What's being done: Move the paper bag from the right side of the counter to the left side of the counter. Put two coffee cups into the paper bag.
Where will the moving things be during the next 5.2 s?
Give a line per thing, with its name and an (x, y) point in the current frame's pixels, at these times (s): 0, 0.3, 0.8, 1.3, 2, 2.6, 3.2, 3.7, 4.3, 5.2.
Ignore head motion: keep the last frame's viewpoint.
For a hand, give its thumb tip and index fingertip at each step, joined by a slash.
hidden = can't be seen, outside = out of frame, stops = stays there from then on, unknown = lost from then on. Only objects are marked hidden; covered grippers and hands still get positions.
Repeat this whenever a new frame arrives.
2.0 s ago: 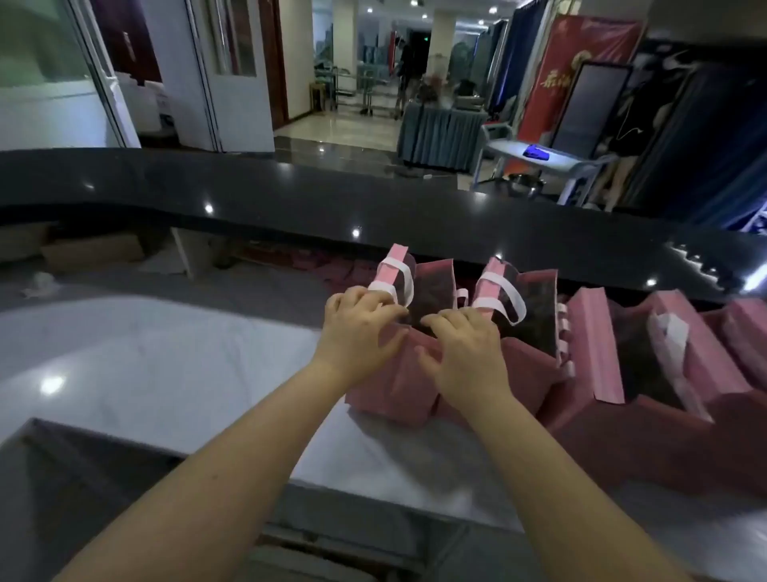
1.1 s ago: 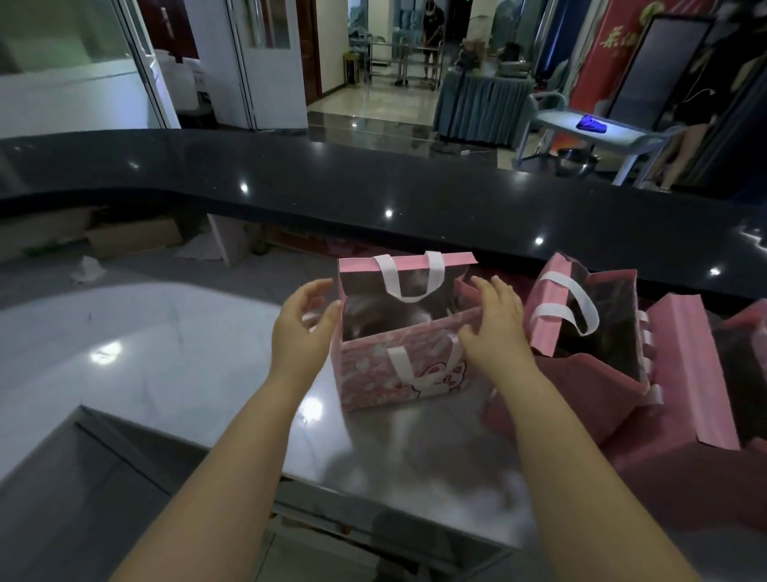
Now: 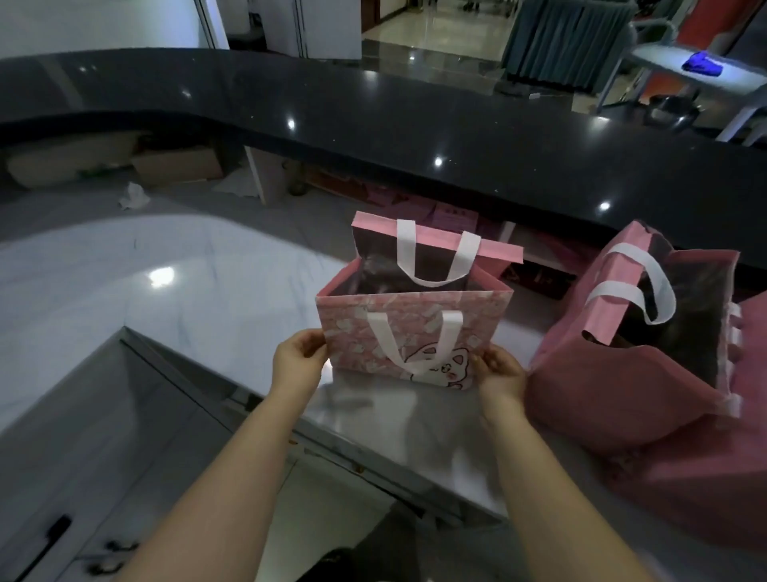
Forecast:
pink paper bag with cat print: (413, 318) (348, 312) (104, 295) outside outside outside stops
left hand: (330, 341)/(334, 335) (259, 358)/(260, 354) outside outside outside outside unknown
right hand: (470, 356)/(471, 345) (409, 344)/(406, 334) (151, 304)/(136, 301) outside outside outside unknown

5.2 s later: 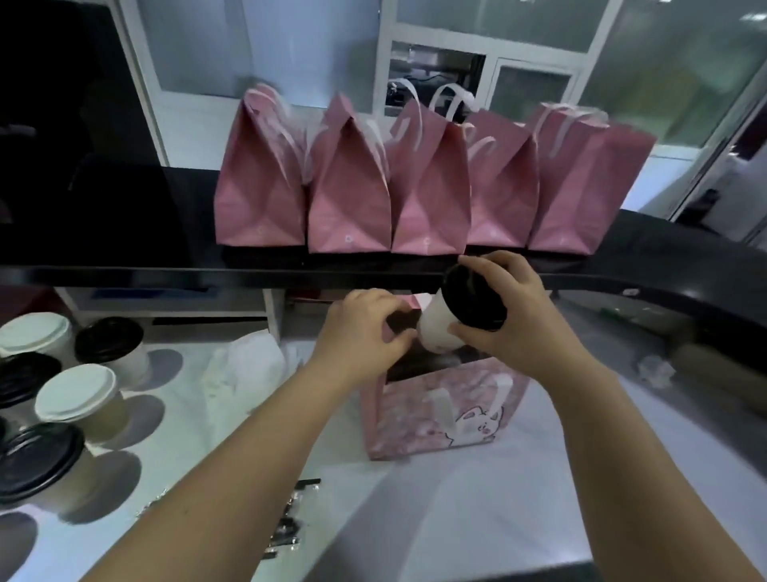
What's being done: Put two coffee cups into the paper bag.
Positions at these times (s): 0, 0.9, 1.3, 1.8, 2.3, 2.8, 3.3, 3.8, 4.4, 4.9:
pink paper bag with cat print: (441, 396) (451, 387) (436, 388) (433, 379) (425, 380) (418, 395) stops
white coffee cup with black lid: (460, 310) (426, 373) (408, 384) (399, 386) hidden hidden hidden hidden hidden hidden
brown coffee cup with black lid: outside outside outside outside outside outside outside outside outside (229, 333)
left hand: (414, 333)/(407, 309) (445, 440)/(432, 308) (431, 432)/(406, 306) (433, 433)/(410, 307) (431, 412)/(400, 301) (365, 322)/(365, 301) (65, 419)/(73, 384) outside outside (140, 312)/(152, 275)
right hand: (453, 330)/(462, 260) (435, 387)/(417, 328) (407, 407)/(400, 351) (397, 404)/(388, 354) (395, 410)/(382, 364) (389, 325)/(369, 299) (114, 415)/(98, 384) outside outside (193, 366)/(200, 280)

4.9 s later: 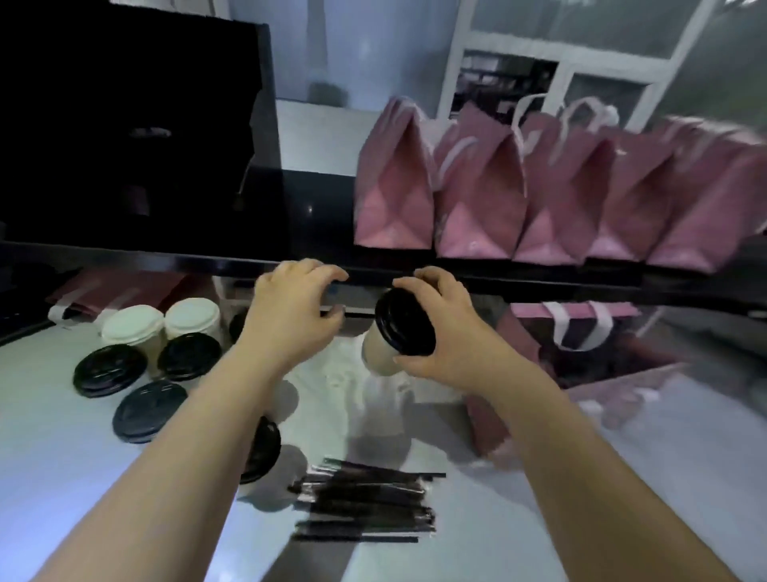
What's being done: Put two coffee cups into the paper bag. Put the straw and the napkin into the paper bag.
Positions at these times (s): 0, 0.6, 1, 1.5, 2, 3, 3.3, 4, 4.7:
pink paper bag with cat print: (581, 378) (581, 378) (587, 393) (574, 386) (573, 385) (563, 378) stops
brown coffee cup with black lid: (398, 329) (671, 324) (656, 331) (613, 370) (589, 384) hidden hidden hidden hidden
left hand: (339, 304)/(344, 271) (609, 351)/(598, 342) (601, 403)/(576, 306) (594, 417)/(574, 309) (610, 419)/(570, 312) (569, 341)/(563, 317) (476, 343)/(471, 322) (335, 462)/(340, 435) (322, 460)/(327, 425)
right hand: (393, 357)/(395, 279) (630, 343)/(645, 282) (633, 353)/(639, 298) (610, 391)/(595, 344) (582, 412)/(575, 354) (594, 353)/(586, 336) (526, 354)/(514, 333) (373, 475)/(371, 462) (392, 454)/(387, 454)

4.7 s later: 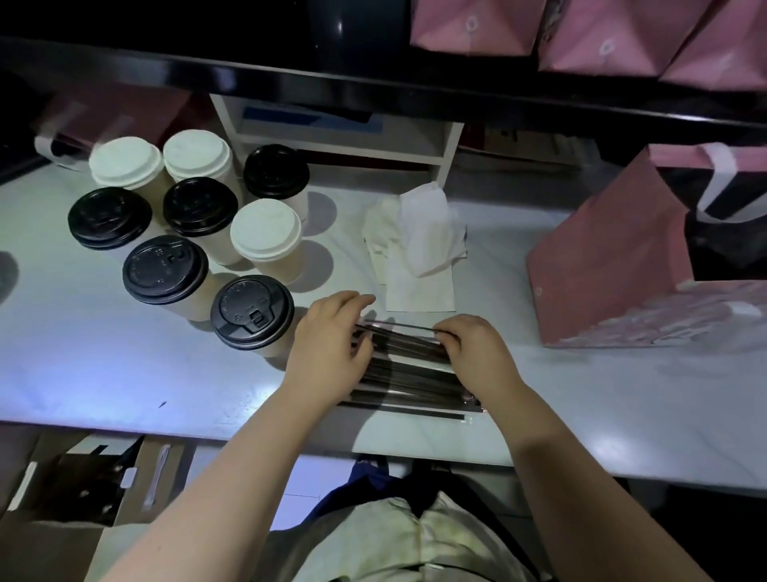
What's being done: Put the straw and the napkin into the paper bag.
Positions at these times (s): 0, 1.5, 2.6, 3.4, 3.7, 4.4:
pink paper bag with cat print: (653, 258) (653, 258) (667, 270) stops
wrapped black straws: (404, 326) (513, 222) (665, 239) hidden hidden hidden
left hand: (364, 337)/(369, 299) (438, 236)/(448, 193) (726, 248)/(725, 139) (505, 177)/(510, 124) (402, 247)/(400, 210) (383, 259)/(385, 229)
right hand: (441, 334)/(434, 333) (505, 234)/(490, 245) (700, 218)/(678, 195) (577, 181)/(560, 148) (473, 241)/(460, 222) (418, 235)/(438, 205)

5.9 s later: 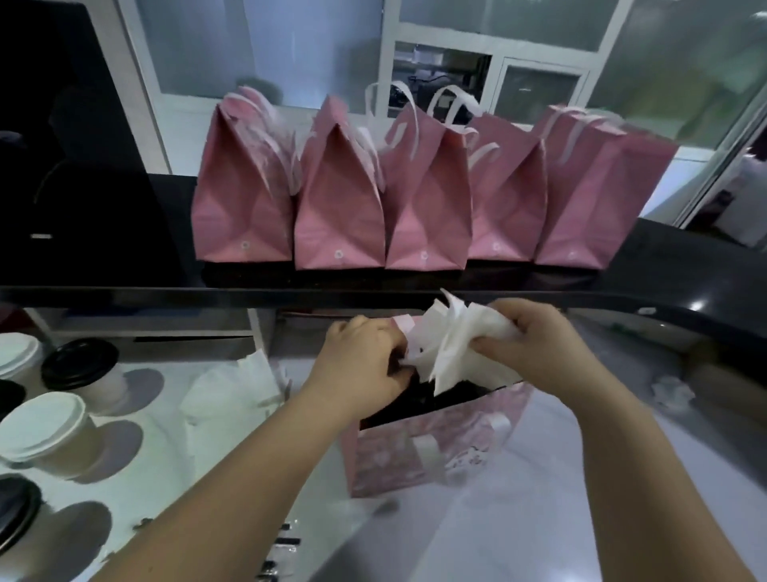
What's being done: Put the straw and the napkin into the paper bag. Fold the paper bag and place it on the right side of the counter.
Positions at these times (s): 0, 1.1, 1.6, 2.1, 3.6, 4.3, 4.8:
pink paper bag with cat print: (431, 426) (431, 426) (424, 415) (418, 421) (419, 404) stops
white napkin: (458, 343) (435, 373) (435, 373) (435, 373) hidden hidden hidden
left hand: (409, 367)/(404, 349) (384, 344)/(382, 330) (377, 421)/(374, 415) (361, 471)/(349, 444) (366, 373)/(365, 362) (370, 358)/(350, 337) (376, 358)/(369, 334)
right hand: (469, 341)/(470, 328) (521, 342)/(517, 330) (495, 406)/(488, 389) (492, 455)/(494, 429) (491, 358)/(495, 362) (476, 353)/(491, 319) (470, 354)/(455, 337)

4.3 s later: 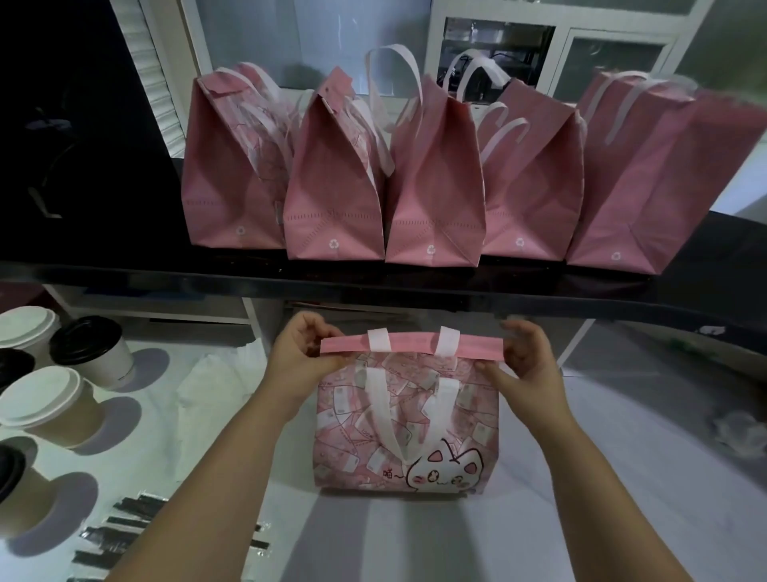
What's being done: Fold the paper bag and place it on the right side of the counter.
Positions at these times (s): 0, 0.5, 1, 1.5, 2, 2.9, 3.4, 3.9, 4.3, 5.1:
left hand: (352, 361)/(331, 336) (358, 361)/(348, 335) (353, 368)/(352, 343) (347, 368)/(345, 345) (336, 370)/(331, 363) (335, 383)/(334, 370) (335, 361)/(341, 357) (400, 352)/(414, 346) (375, 362)/(375, 355) (342, 335)/(337, 308)
right hand: (476, 365)/(497, 327) (464, 366)/(447, 346) (489, 305)/(477, 291) (485, 410)/(490, 400) (480, 372)/(506, 363) (483, 382)/(487, 372) (485, 375)/(479, 376) (424, 356)/(420, 353) (450, 364)/(447, 353) (486, 374)/(487, 381)

